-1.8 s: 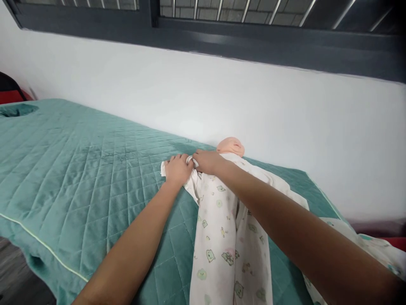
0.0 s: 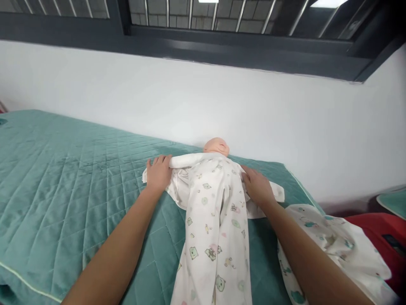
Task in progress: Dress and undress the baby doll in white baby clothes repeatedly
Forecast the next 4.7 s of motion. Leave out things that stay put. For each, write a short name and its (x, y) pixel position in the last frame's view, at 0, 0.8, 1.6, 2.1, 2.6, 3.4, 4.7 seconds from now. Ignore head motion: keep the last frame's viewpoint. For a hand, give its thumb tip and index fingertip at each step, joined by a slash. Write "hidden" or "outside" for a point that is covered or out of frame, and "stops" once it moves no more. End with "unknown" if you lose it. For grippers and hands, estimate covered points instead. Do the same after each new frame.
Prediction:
baby doll with white cloth body: (213, 159) (213, 159) (206, 157) (203, 156) (205, 162) (212, 169) (212, 169)
white baby pants with green bear print: (214, 233) (214, 233) (214, 233) (214, 233) (214, 233) (210, 224) (209, 242)
cream-white baby shirt: (180, 188) (252, 202) (248, 197) (252, 196) (256, 198) (259, 200) (259, 200)
left hand: (169, 166)/(172, 156) (248, 181)/(247, 180) (237, 170)/(241, 165) (237, 170)/(240, 163) (239, 174)/(243, 168) (213, 169)/(204, 155) (210, 170)/(203, 179)
right hand: (245, 172)/(241, 166) (257, 174)/(253, 176) (266, 178)/(260, 175) (268, 174)/(263, 172) (269, 172)/(267, 172) (237, 170)/(235, 161) (217, 183)/(232, 193)

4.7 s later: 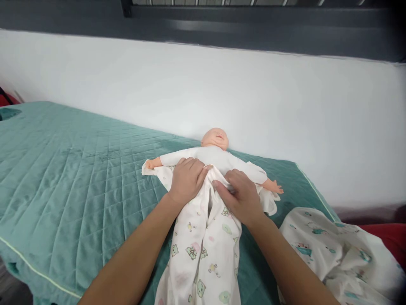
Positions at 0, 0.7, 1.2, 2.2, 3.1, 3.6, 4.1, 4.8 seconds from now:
white baby pants with green bear print: (203, 241) (203, 278) outside (205, 294) (199, 272) (201, 300) (195, 302) hidden
left hand: (209, 166)/(202, 175) (192, 196)/(187, 199) (191, 202)/(189, 203) (192, 219)/(190, 218) (196, 190)/(197, 188) (189, 230)/(192, 221) (180, 239)/(189, 228) outside
right hand: (216, 181)/(232, 193) (214, 185)/(225, 196) (222, 212)/(236, 229) (230, 203)/(228, 200) (227, 196)/(226, 204) (228, 203)/(236, 223) (201, 294)/(213, 257) outside

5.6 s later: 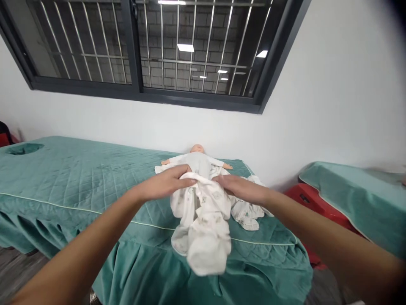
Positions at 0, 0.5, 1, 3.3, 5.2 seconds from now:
baby doll with white cloth body: (197, 162) (197, 162) (197, 162) (140, 153) (141, 158)
white baby pants with green bear print: (203, 216) (204, 210) (201, 200) (168, 180) (180, 207)
cream-white baby shirt: (219, 172) (219, 172) (219, 172) (219, 172) (172, 230)
left hand: (197, 182)/(195, 183) (206, 170)/(191, 171) (183, 155)/(174, 158) (126, 153)/(128, 159) (170, 211)/(172, 191)
right hand: (214, 178)/(213, 194) (228, 174)/(225, 178) (219, 150)/(219, 164) (172, 148)/(175, 154) unknown

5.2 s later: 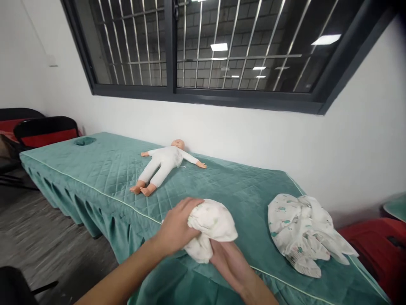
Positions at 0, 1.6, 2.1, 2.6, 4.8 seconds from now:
white baby shirt with teal print: (295, 225) (295, 225) (295, 225) (295, 225) (232, 209)

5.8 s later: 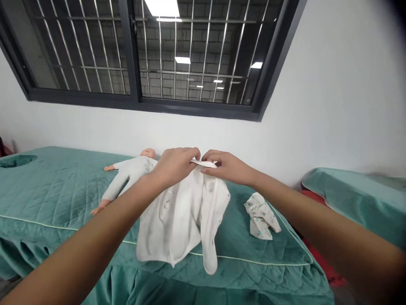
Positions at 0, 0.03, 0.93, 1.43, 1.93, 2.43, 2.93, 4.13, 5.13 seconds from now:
white baby shirt with teal print: (184, 212) (185, 210) (200, 209) (194, 218) (201, 203) (201, 196) (200, 198) (201, 198) (203, 197)
left hand: (195, 161)/(197, 160) (193, 161)/(197, 160) (177, 184)/(173, 183) (187, 197)/(186, 192) (194, 188)/(190, 180) (194, 181)/(190, 175) (193, 180)/(189, 177) (193, 183)/(189, 182) (194, 190)/(188, 184)
right hand: (203, 166)/(211, 169) (203, 166)/(212, 170) (229, 181)/(227, 179) (201, 200)/(200, 195) (210, 191)/(214, 182) (209, 183)/(212, 177) (205, 184)/(210, 179) (206, 187)/(211, 182) (231, 190)/(234, 188)

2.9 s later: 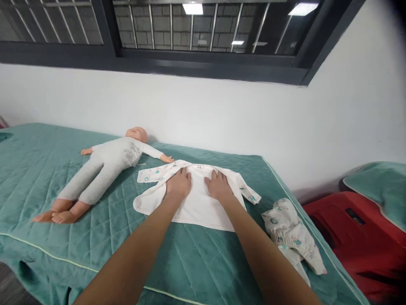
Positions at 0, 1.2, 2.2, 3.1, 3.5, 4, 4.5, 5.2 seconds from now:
white baby shirt with teal print: (198, 197) (199, 197) (202, 197) (204, 198) (203, 199) (203, 198) (200, 197) (189, 199)
left hand: (189, 172)/(186, 167) (190, 177)/(185, 174) (190, 187)/(183, 177) (190, 186)/(184, 177) (190, 186)/(185, 177) (189, 186)/(185, 177) (185, 185)/(182, 169) (148, 193)/(148, 185)
right hand: (207, 178)/(214, 171) (208, 183)/(216, 175) (244, 191)/(248, 187) (265, 179)/(268, 174) (263, 179)/(262, 172) (234, 183)/(237, 175) (182, 168)/(184, 162) (176, 173)/(178, 168)

